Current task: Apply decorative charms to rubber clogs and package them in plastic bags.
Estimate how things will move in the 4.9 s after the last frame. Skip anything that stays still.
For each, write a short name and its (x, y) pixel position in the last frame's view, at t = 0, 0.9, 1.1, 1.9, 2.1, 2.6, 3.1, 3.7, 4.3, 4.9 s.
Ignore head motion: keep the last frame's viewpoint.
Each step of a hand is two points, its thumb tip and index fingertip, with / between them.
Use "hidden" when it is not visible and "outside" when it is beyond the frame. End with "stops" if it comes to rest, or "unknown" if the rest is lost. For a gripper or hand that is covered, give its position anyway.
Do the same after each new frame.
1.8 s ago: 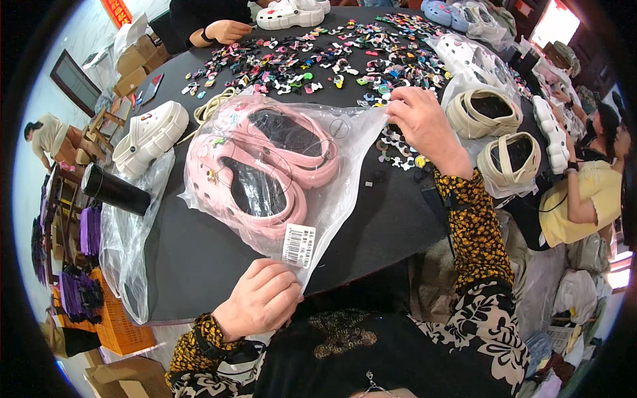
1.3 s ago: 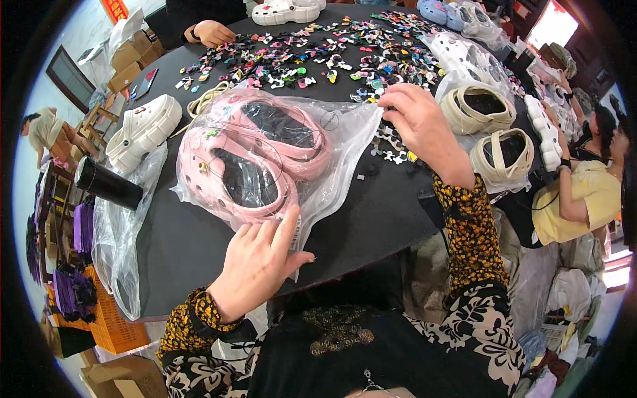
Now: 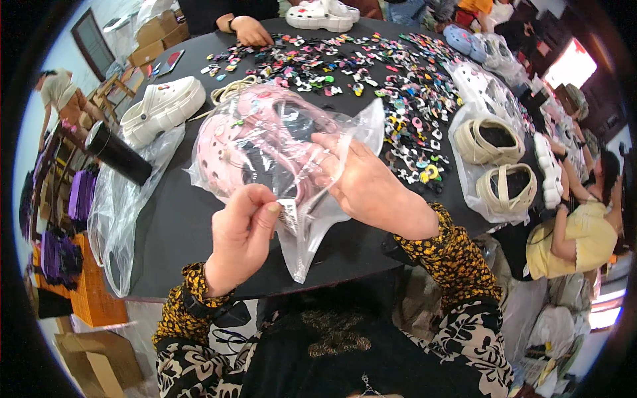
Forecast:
clear plastic bag with barcode label: (289, 164) (258, 154) (267, 152) (266, 144) (269, 144) (272, 143) (279, 152) (294, 142) (333, 157) (305, 160)
pink clog with strawberry charm: (284, 121) (284, 121) (284, 121) (284, 121) (283, 116) (290, 114) (293, 117) (308, 99) (327, 102) (358, 140)
pink clog with green charm: (244, 164) (244, 164) (244, 164) (244, 164) (234, 157) (242, 154) (250, 165) (279, 159) (315, 200) (334, 222)
left hand: (275, 205)/(272, 202) (336, 271)/(348, 238) (308, 244)/(307, 210) (290, 213)/(279, 172) (300, 227)/(298, 183) (274, 246)/(286, 212) (226, 219)/(223, 182) (204, 193)/(194, 166) (210, 101)/(243, 101) (190, 88)/(203, 91)
right hand: (324, 181)/(311, 144) (351, 178)/(339, 172) (387, 176)/(383, 171) (319, 184)/(310, 170) (294, 171)/(280, 151) (300, 167)/(299, 154) (303, 170)/(302, 153) (319, 131)/(325, 118) (398, 174)/(378, 147) (420, 206)/(406, 190)

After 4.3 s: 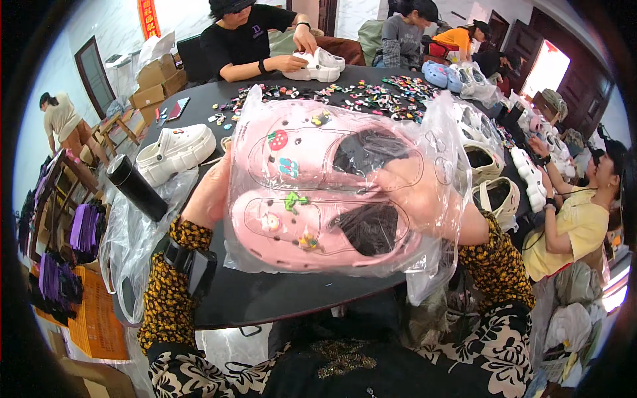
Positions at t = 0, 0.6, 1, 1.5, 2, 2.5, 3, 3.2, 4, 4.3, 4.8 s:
clear plastic bag with barcode label: (338, 189) (300, 199) (282, 198) (284, 191) (289, 197) (280, 195) (286, 179) (281, 172) (258, 141) stops
pink clog with strawberry charm: (328, 147) (366, 177) (400, 190) (431, 184) (425, 193) (409, 192) (407, 209) (413, 214) (361, 185) (359, 186) (355, 196)
pink clog with green charm: (323, 229) (354, 247) (387, 248) (405, 240) (399, 240) (386, 240) (398, 268) (405, 276) (307, 223) (305, 224) (297, 217)
left hand: (230, 146)/(256, 148) (206, 134)/(216, 137) (201, 130)/(207, 134) (205, 124)/(208, 129) (248, 145)/(235, 129) (300, 243)/(296, 227) (249, 195)/(245, 195) (239, 184)/(239, 182) (289, 244)/(277, 209) (299, 234)/(283, 201) (270, 217)/(272, 186)
right hand: (390, 199)/(373, 178) (411, 224)/(399, 212) (440, 236)/(430, 223) (463, 242)/(456, 223) (450, 233)/(442, 218) (436, 223)/(426, 212) (452, 239)/(441, 231) (461, 245)/(451, 236) (349, 234)/(345, 219) (349, 248)/(339, 233) (335, 270)/(330, 257)

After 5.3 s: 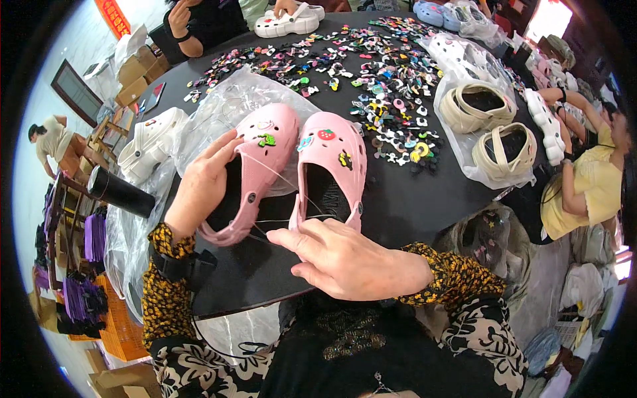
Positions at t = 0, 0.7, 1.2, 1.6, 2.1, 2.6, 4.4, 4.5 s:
pink clog with strawberry charm: (330, 174) (318, 187) (318, 181) (307, 176) (304, 179) (305, 176) hidden (305, 177)
pink clog with green charm: (251, 169) (241, 158) stops
small round white charm: hidden hidden hidden hidden (381, 127) (394, 123) hidden hidden
left hand: (220, 162)/(240, 139) (291, 206)/(286, 185) (314, 236)/(295, 222) (273, 224)/(274, 192) (284, 177)/(293, 170) (286, 179)/(290, 165) unknown
right hand: (299, 271)/(275, 233) (379, 103)/(364, 90) (387, 120)/(382, 118) (373, 143)/(378, 139) (385, 124)/(382, 126) (401, 116)/(396, 116) (395, 140)/(394, 139) (395, 141)/(394, 139)

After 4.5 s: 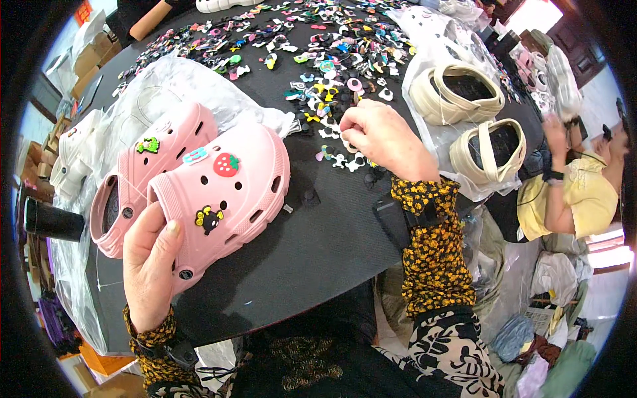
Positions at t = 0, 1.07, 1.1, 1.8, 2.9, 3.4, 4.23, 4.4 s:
left hand: (174, 225)/(181, 196) (176, 225)/(182, 195) (175, 226)/(182, 194) (175, 227)/(182, 198) (175, 229)/(182, 199) (169, 229)/(170, 199) (186, 214)/(197, 190) (189, 212)/(200, 190)
right hand: (347, 133)/(347, 131) (332, 128)/(330, 123) (332, 127)/(331, 121) (343, 97)/(333, 99) (354, 94)/(347, 98) (380, 107)/(384, 108) (391, 147)/(392, 140) (388, 143)/(386, 136)

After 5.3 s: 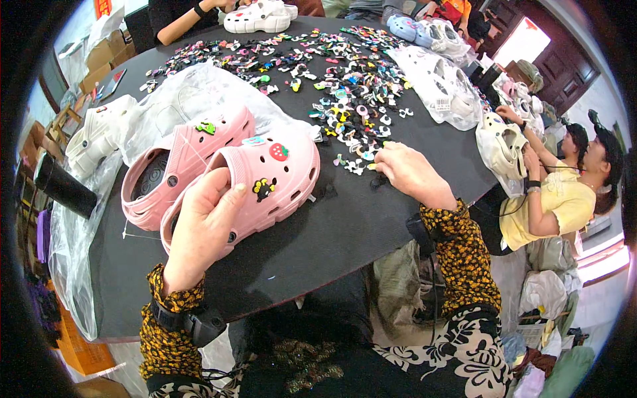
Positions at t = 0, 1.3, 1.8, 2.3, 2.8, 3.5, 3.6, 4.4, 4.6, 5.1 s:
pink clog with strawberry charm: (251, 187) (248, 192) (239, 195) (240, 203) (250, 198) (249, 196) (248, 196) (247, 196) (246, 195) (247, 190)
yellow banana charm: (373, 166) (273, 152) (256, 177) (258, 177) (274, 163) (271, 166) (269, 167) (267, 164) (268, 165) (262, 163)
left hand: (244, 188)/(246, 188) (244, 183)/(252, 174) (242, 201)/(245, 200) (242, 199)/(248, 189) (248, 191)/(253, 177) (248, 193)/(256, 174) (250, 192)/(256, 174) (247, 193)/(253, 174) stops
right hand: (379, 165)/(381, 162) (283, 154)/(276, 140) (280, 181)/(275, 165) (279, 180)/(270, 164) (281, 166)/(276, 156) (289, 184)/(273, 158) (287, 188)/(273, 160) (292, 170)/(274, 158) (308, 140)/(295, 131) (381, 94)/(374, 79)

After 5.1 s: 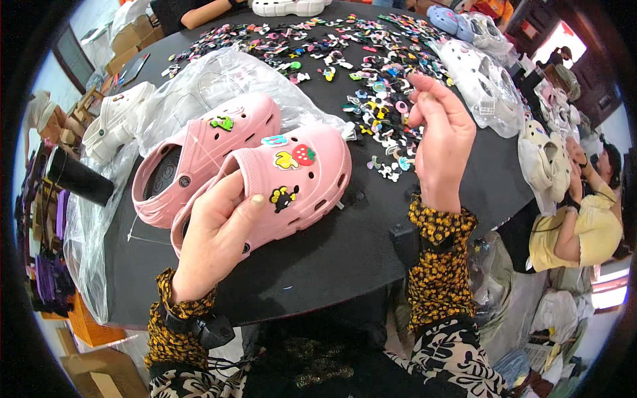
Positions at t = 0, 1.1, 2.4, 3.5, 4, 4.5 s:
pink clog with green charm: (199, 154) (199, 154) (199, 154) (208, 147) (214, 145) (214, 137)
small yellow charm: hidden hidden (368, 115) (341, 118) (334, 128) (324, 127)
left hand: (260, 201)/(268, 174) (259, 202)/(267, 174) (263, 203)/(268, 177) (194, 116)/(199, 134) (192, 140)/(193, 151) (205, 126)/(199, 134)
right hand: (421, 95)/(414, 76) (392, 127)/(385, 124) (373, 116)/(371, 112) (348, 114)/(339, 108) (338, 124)/(329, 120) (327, 129)/(324, 120)

